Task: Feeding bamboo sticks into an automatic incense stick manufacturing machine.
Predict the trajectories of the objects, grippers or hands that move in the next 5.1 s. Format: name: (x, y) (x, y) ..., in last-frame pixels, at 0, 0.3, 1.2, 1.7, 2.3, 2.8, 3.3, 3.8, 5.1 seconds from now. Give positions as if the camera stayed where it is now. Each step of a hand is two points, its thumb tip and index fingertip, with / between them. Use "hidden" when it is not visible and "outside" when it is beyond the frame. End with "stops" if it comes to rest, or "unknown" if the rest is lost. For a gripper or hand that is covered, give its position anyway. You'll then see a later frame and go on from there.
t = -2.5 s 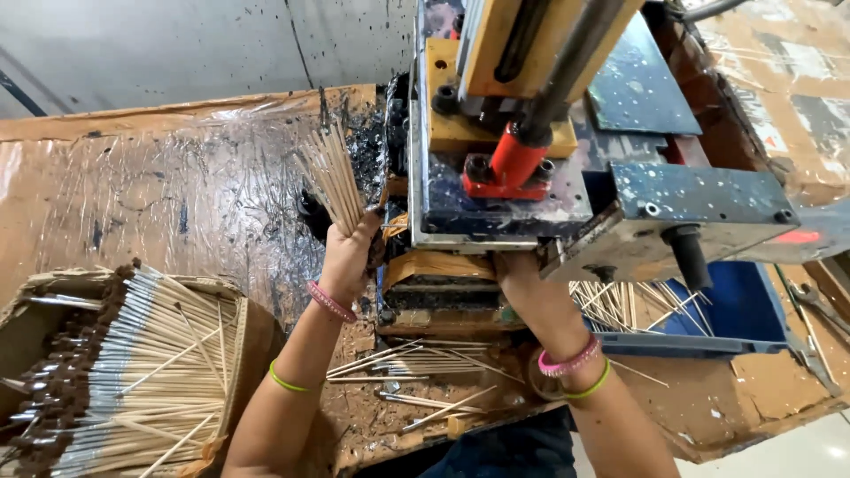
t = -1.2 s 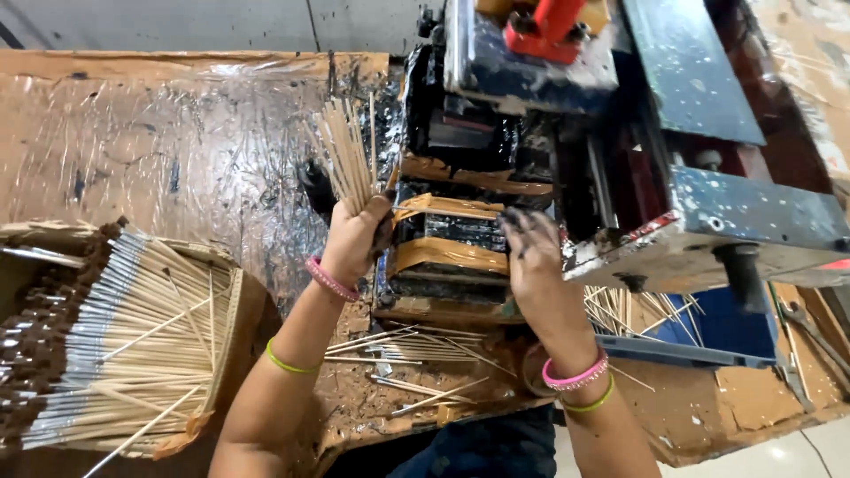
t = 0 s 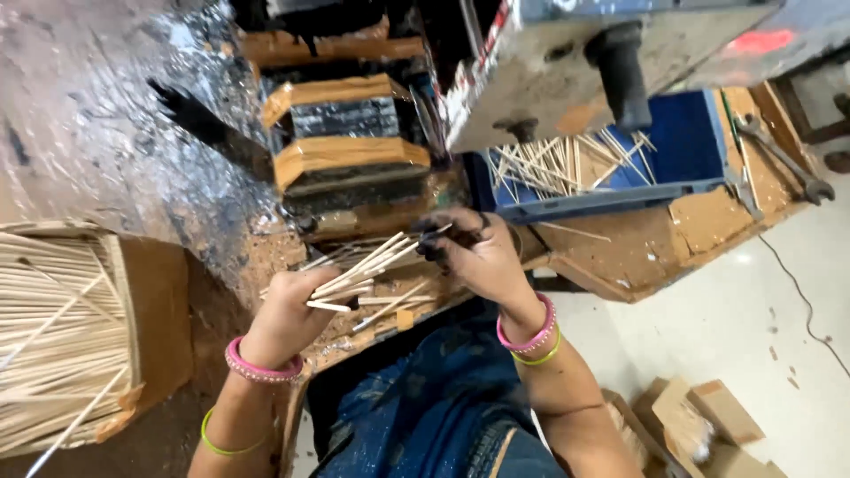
bundle of wooden brush sticks: (348, 276) (190, 132) (349, 223) (420, 263) (193, 43) (212, 57) (198, 248) (285, 203) (195, 197)
thin wooden brush stick: (392, 255) (324, 156) hidden hidden hidden hidden hidden hidden hidden
left hand: (335, 284)/(334, 275) (251, 165)/(256, 184) unknown
right hand: (444, 242)/(440, 216) (423, 162)/(398, 141) (541, 214)/(537, 202) (510, 279)/(525, 247) (438, 108)/(403, 72) (452, 99)/(447, 69) (547, 182)/(553, 167) (460, 196)/(452, 179) (558, 167)/(563, 151)

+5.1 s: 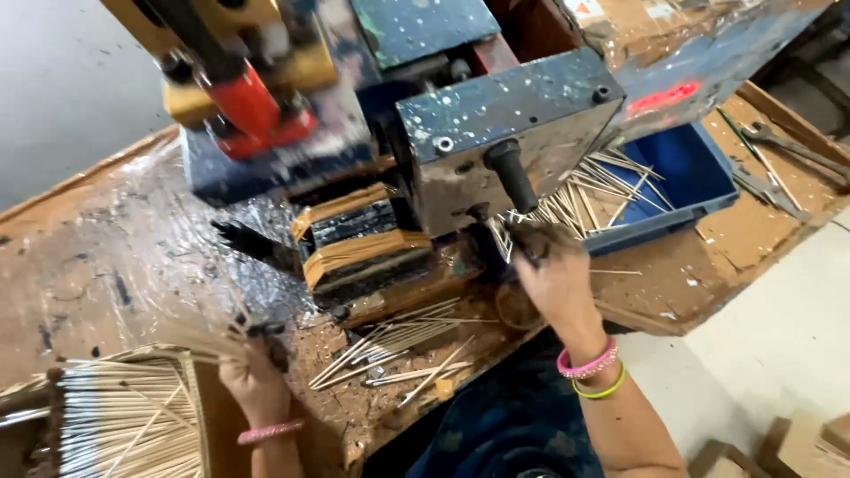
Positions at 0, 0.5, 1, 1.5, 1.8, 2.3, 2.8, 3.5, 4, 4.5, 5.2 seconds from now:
bundle of wooden brush sticks: (212, 340) (280, 298) (227, 216) (225, 227) (202, 352) (265, 283) (232, 226) (232, 313) (311, 307) (224, 221) (306, 296)
thin wooden brush stick: hidden (361, 299) (336, 216) hidden hidden hidden hidden hidden hidden hidden hidden
thin wooden brush stick: hidden hidden hidden hidden hidden (355, 286) (338, 215) hidden hidden hidden hidden
thin wooden brush stick: hidden hidden hidden hidden hidden hidden hidden hidden (389, 303) (337, 214) (338, 221)
left hand: (252, 330)/(270, 343) (305, 322)/(308, 336) (273, 229)/(275, 238) (263, 244)/(272, 262) (248, 340)/(266, 350) (291, 313)/(292, 333) (277, 234)/(281, 247) (262, 305)/(281, 306) (339, 329)/(336, 344) (274, 236)/(278, 252) (298, 278)/(310, 273)
right hand: (508, 249)/(507, 235) (424, 278)/(410, 262) (419, 219)/(393, 199) (392, 198)/(383, 171) (522, 256)/(524, 242) (424, 269)/(413, 255) (416, 223)/(396, 203) (489, 244)/(492, 236) (442, 289)/(432, 276) (411, 221)/(391, 202) (433, 226)/(430, 214)

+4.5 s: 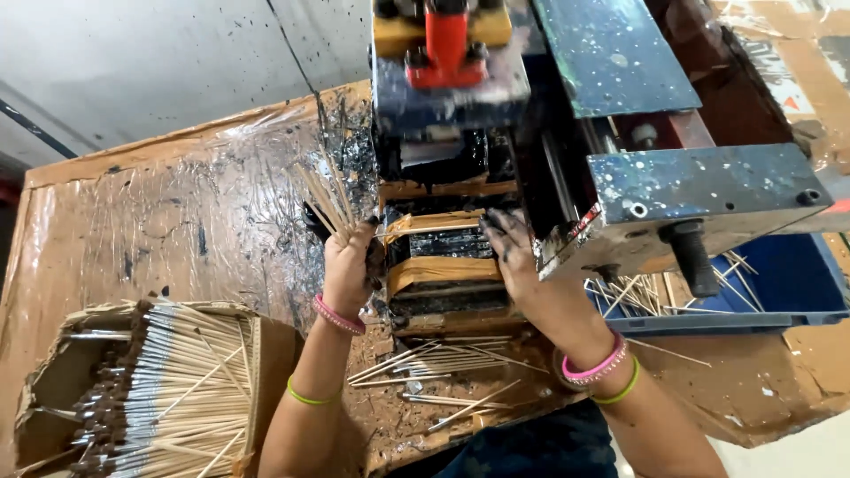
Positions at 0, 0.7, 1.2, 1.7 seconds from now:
bundle of wooden brush sticks: (328, 202) (379, 294) (415, 359) (320, 206)
thin wooden brush stick: hidden hidden (462, 341) (423, 231)
left hand: (366, 228)/(366, 245) (368, 271)/(379, 269) (408, 350)/(408, 352) (358, 231)/(363, 247)
right hand: (505, 253)/(493, 230) (534, 268)/(533, 255) (519, 339)/(516, 310) (497, 256)/(475, 231)

